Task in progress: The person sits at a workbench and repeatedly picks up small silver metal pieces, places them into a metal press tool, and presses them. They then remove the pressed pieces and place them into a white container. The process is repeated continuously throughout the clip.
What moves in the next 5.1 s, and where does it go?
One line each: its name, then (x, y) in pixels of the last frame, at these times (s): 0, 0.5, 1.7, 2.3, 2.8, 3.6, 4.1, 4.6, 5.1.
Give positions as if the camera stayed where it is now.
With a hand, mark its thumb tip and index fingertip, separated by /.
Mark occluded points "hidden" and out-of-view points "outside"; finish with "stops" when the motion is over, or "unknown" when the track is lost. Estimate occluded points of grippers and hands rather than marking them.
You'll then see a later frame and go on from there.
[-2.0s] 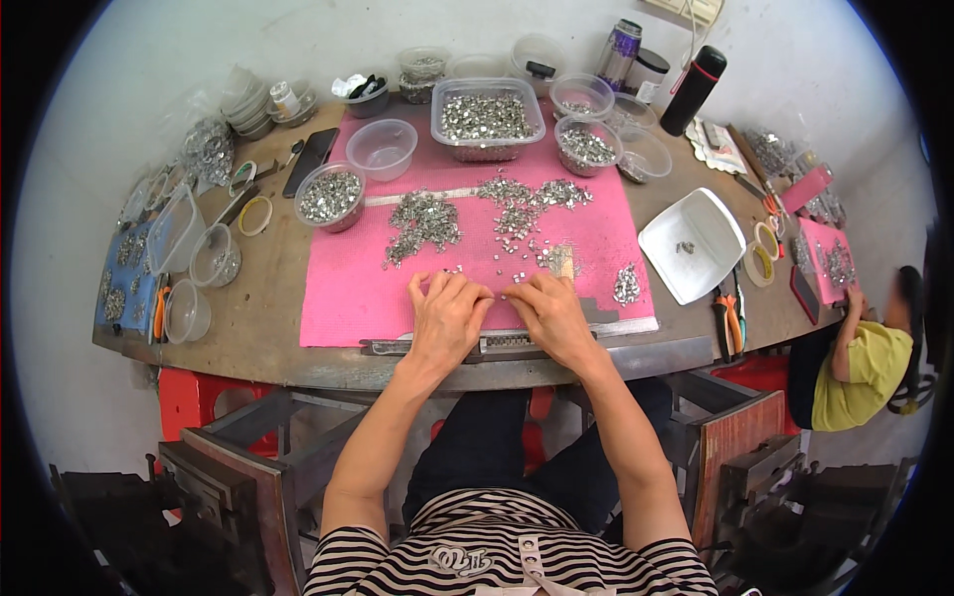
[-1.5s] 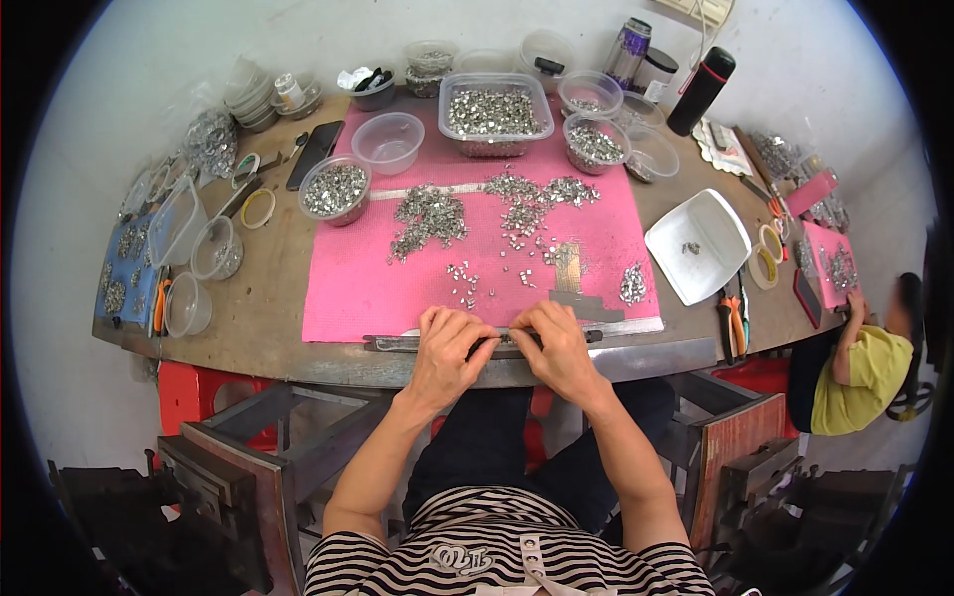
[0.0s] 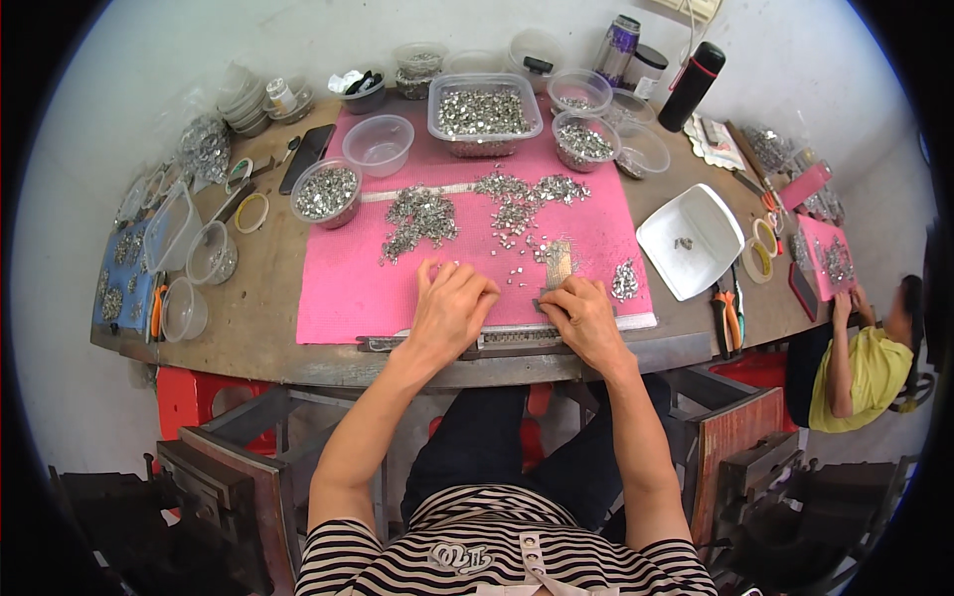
left hand: (492, 296)/(490, 291) (487, 341)/(487, 331) (505, 279)/(503, 270) (498, 275)/(495, 271) (513, 296)/(510, 289) (528, 337)/(529, 328) (515, 335)/(522, 325) (495, 334)/(488, 322) (394, 356)/(378, 330)
right hand: (545, 307)/(547, 304) (548, 332)/(548, 327) (531, 285)/(535, 283) (540, 315)/(541, 308) (539, 285)/(541, 282) (551, 335)/(555, 326) (555, 341)/(552, 331) (555, 335)/(554, 324) (575, 332)/(578, 320)

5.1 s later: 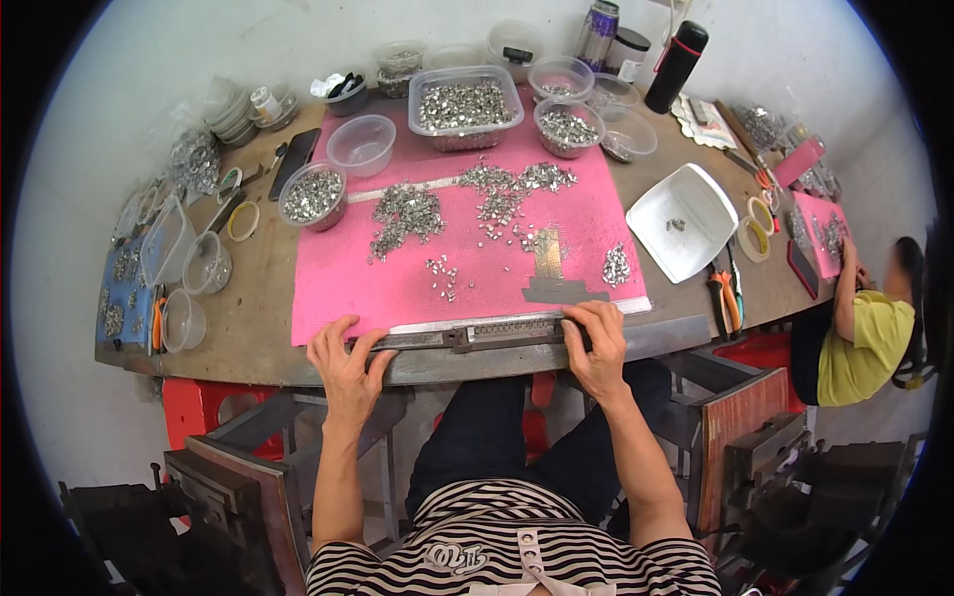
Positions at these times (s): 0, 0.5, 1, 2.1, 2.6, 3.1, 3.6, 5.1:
long metal press jig: (471, 337) (546, 331) (533, 341) (503, 337) (502, 336) (502, 337) (493, 337) (493, 337)
left hand: (389, 353)/(371, 328) (538, 341)/(539, 314) (514, 353)/(515, 338) (481, 280)/(479, 275) (465, 296)/(464, 295) (465, 337)/(464, 333) stops
right hand: (568, 321)/(570, 308) (587, 321)/(590, 305) (567, 349)/(567, 350) (549, 327)/(548, 322) (543, 332)/(545, 329) (544, 338)/(543, 330) (497, 310)/(494, 302) (506, 314)/(511, 311)

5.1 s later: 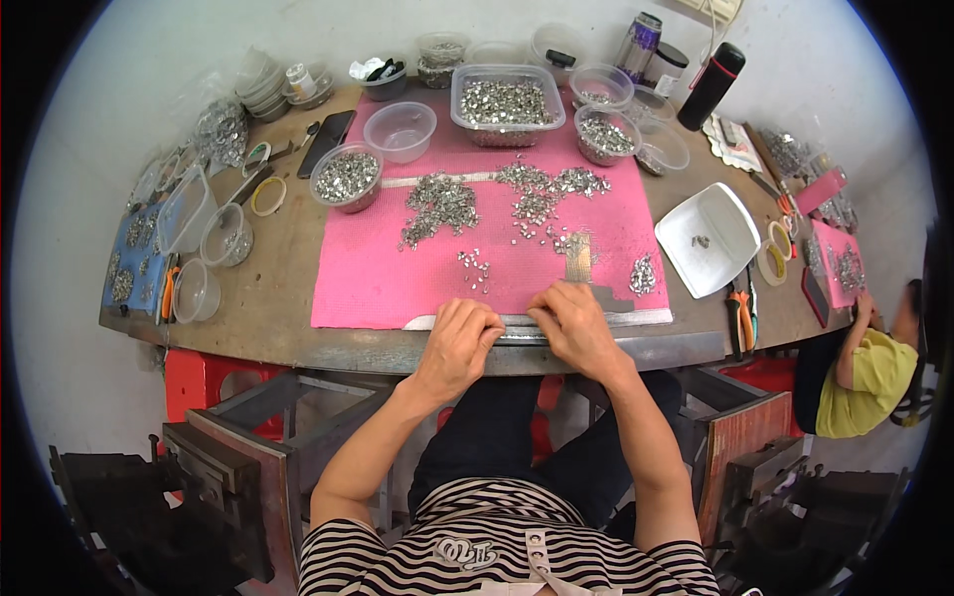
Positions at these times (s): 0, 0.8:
left hand: (496, 331)/(494, 326) (471, 310)/(468, 305)
right hand: (533, 314)/(537, 311) (514, 344)/(516, 336)

